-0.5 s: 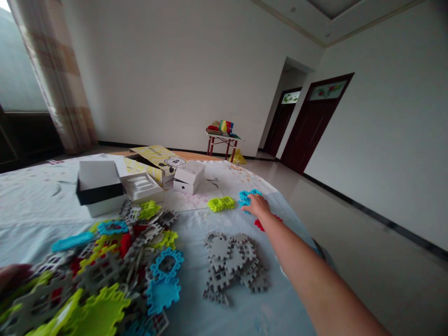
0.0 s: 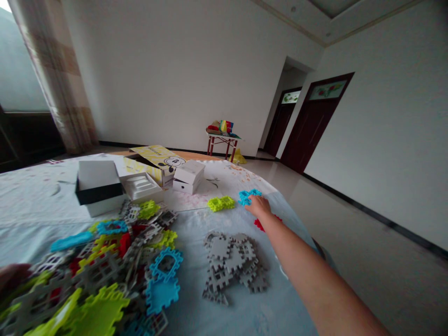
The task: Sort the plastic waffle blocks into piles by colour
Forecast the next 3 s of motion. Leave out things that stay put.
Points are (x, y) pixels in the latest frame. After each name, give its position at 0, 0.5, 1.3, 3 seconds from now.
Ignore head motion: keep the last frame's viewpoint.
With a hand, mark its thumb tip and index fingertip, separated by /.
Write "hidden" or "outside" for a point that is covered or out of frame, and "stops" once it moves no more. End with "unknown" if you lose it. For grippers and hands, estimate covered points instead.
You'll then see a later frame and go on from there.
blue square waffle block: (162, 293) (162, 293) (162, 293) (182, 296)
right hand: (247, 206)/(249, 200) (232, 207)/(231, 202) (175, 269)/(165, 262) outside/(177, 277)

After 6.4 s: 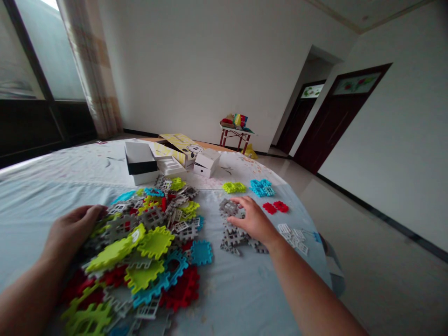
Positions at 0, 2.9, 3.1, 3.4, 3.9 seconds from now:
blue square waffle block: (202, 252) (253, 187) (255, 187) hidden hidden
right hand: (230, 219)/(230, 200) (260, 192)/(250, 184) (260, 190)/(251, 183) (224, 202)/(214, 195) (170, 245)/(158, 243)

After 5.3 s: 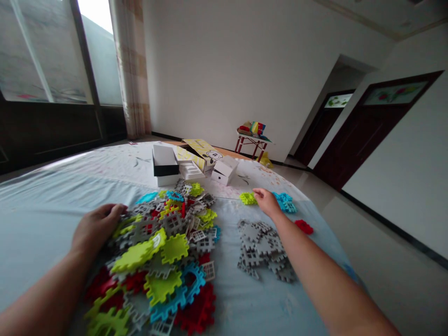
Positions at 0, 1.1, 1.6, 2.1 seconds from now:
lime green square waffle block: (174, 248) (191, 244) (193, 243) (199, 248)
right hand: (255, 196)/(251, 191) (202, 242)/(198, 233) (199, 255)/(201, 234) (220, 233)/(221, 218)

